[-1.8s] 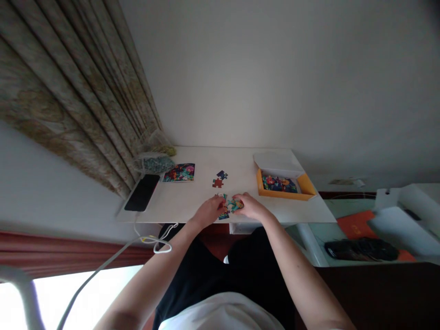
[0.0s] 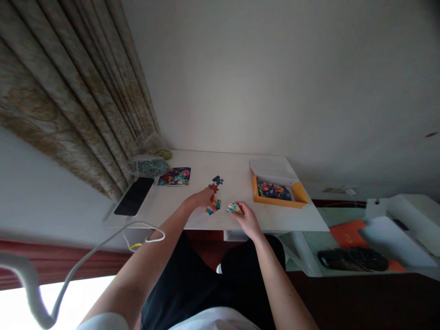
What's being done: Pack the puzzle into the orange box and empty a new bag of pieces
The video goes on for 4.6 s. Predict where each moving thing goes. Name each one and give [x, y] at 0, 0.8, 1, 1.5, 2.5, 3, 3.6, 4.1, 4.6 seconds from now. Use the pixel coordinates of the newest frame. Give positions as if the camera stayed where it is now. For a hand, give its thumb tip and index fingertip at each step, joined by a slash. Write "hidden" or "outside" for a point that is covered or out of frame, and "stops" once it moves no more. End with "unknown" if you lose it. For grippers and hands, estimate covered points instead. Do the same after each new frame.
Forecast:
dark multicoloured puzzle pieces: [223, 206] [214, 184] [215, 185] [217, 185] [214, 191] [216, 193] [226, 195] [240, 195] [297, 183]
left hand: [214, 211]/[212, 202] [213, 194]/[211, 184] [215, 196]/[212, 186] [215, 198]/[211, 187] [207, 211]/[212, 196] [207, 211]/[212, 200] [216, 189]/[217, 189] [231, 198]/[235, 199] [205, 196]/[207, 193]

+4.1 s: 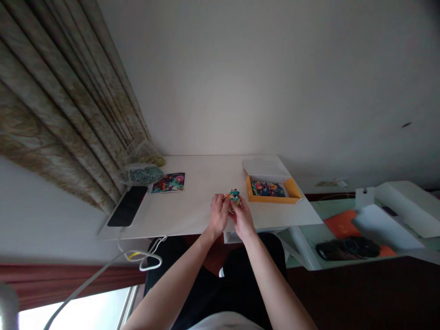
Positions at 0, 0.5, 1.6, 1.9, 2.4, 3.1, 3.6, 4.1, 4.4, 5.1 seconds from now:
dark multicoloured puzzle pieces: [233, 196] [288, 180] [274, 187] [274, 187] [274, 187] hidden hidden hidden hidden hidden
orange puzzle box: [271, 188] [271, 188] [271, 187] [268, 188] [269, 185] [270, 192] [268, 190] [266, 171] [264, 161] [266, 159]
left hand: [226, 200]/[231, 200] [201, 200]/[203, 196] [225, 194]/[226, 189] [250, 175]/[245, 170] [254, 169]/[253, 157] [252, 217]/[257, 207] [207, 205]/[210, 201] [204, 204]/[207, 199] stops
right hand: [231, 201]/[234, 195] [282, 179]/[288, 176] [290, 191]/[296, 188] [288, 192]/[293, 187] [294, 190]/[292, 187] [301, 194]/[296, 194] [267, 204]/[267, 193] [263, 181]/[262, 172] [259, 169]/[261, 162] [254, 177]/[261, 168]

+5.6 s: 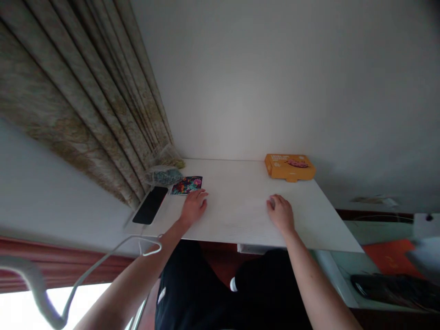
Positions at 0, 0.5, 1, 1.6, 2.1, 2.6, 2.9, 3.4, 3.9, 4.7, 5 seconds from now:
clear plastic bag: [165, 176] [166, 176] [169, 174] [230, 193] [238, 207] [240, 206] [242, 206] [235, 209] [233, 213] [239, 210] [243, 207]
teal-backed colourful puzzle pieces: [167, 177] [168, 177] [172, 177] [233, 197] [243, 213] [245, 214] [246, 214] [241, 210] [238, 210] [243, 210] [248, 209]
left hand: [203, 199]/[208, 195] [156, 175]/[155, 165] [156, 160]/[159, 159] [217, 174]/[224, 173] [222, 197]/[216, 193] [227, 202]/[233, 195] [237, 204]/[240, 204] [223, 227]/[233, 233] [230, 228]/[229, 206] [236, 222]/[230, 195] [242, 220]/[238, 195]
right hand: [269, 201]/[269, 198] [269, 201]/[268, 197] [269, 201]/[269, 197] [270, 201]/[269, 198] [270, 201]/[269, 198] [270, 201]/[269, 197] [270, 201]/[269, 197] [270, 201]/[269, 197] [262, 203]/[260, 204] [254, 195]/[256, 200] [260, 186]/[262, 193]

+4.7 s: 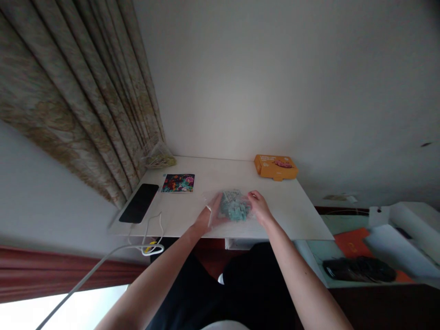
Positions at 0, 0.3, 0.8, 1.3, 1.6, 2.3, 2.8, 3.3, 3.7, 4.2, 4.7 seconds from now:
clear plastic bag: [231, 207] [236, 204] [236, 199] [238, 201] [237, 200] [253, 198] [252, 198] [254, 196] [278, 191] [270, 196] [256, 198]
left hand: [228, 219]/[223, 193] [234, 216]/[230, 192] [233, 212]/[230, 192] [237, 217]/[238, 198] [236, 214]/[239, 199] [230, 210]/[235, 205] [234, 214]/[241, 202] [237, 213]/[241, 201] [235, 211]/[238, 199] [240, 213]/[240, 198] [243, 188]/[233, 181]
right hand: [246, 192]/[248, 197] [252, 183]/[254, 190] [248, 177]/[247, 180] [243, 178]/[245, 182] [241, 180]/[243, 185] [267, 180]/[268, 185] [265, 178]/[266, 183] [267, 178]/[268, 184] [296, 174]/[297, 180] [291, 185]/[291, 189] [279, 193]/[275, 195]

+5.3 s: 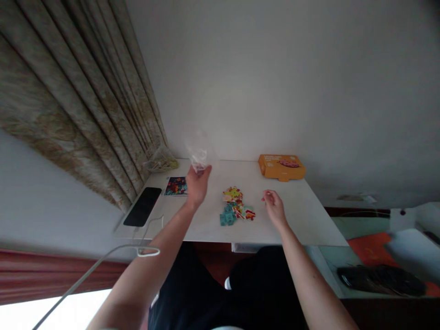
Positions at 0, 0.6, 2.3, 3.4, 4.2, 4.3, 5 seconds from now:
clear plastic bag: [200, 151] [169, 147] [157, 167] [155, 167] [155, 175] stops
folded picture leaflet: [176, 186] [176, 186] [176, 186] [176, 186] [184, 186] [182, 185] [204, 172]
left hand: [208, 167]/[207, 167] [176, 169]/[176, 171] [179, 174]/[180, 173] [163, 179]/[159, 181] [181, 197]/[194, 182] [180, 198]/[193, 182] [195, 175]/[198, 175]

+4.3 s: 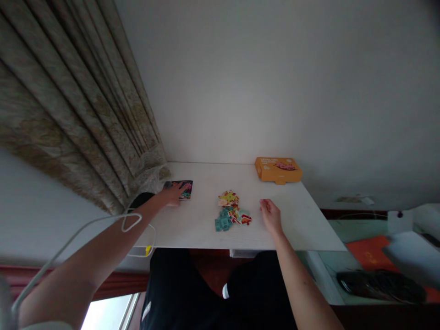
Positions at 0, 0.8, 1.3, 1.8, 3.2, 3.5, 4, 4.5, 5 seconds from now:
folded picture leaflet: [177, 190] [199, 177] [215, 203] [210, 213] [208, 211] [211, 212] [214, 215] [221, 219] [222, 218]
left hand: [175, 202]/[189, 186] [190, 179]/[193, 179] [204, 205]/[210, 202] [214, 226]/[219, 217] [218, 226]/[214, 222] [216, 223]/[215, 220] [203, 206]/[204, 206] [227, 219]/[223, 204] [228, 224]/[227, 213]
right hand: [261, 199]/[260, 205] [262, 200]/[260, 205] [231, 220]/[230, 213] [218, 230]/[215, 216] [215, 234]/[215, 221] [215, 234]/[217, 220] [234, 216]/[234, 208] [227, 225]/[223, 207] [222, 232]/[223, 208]

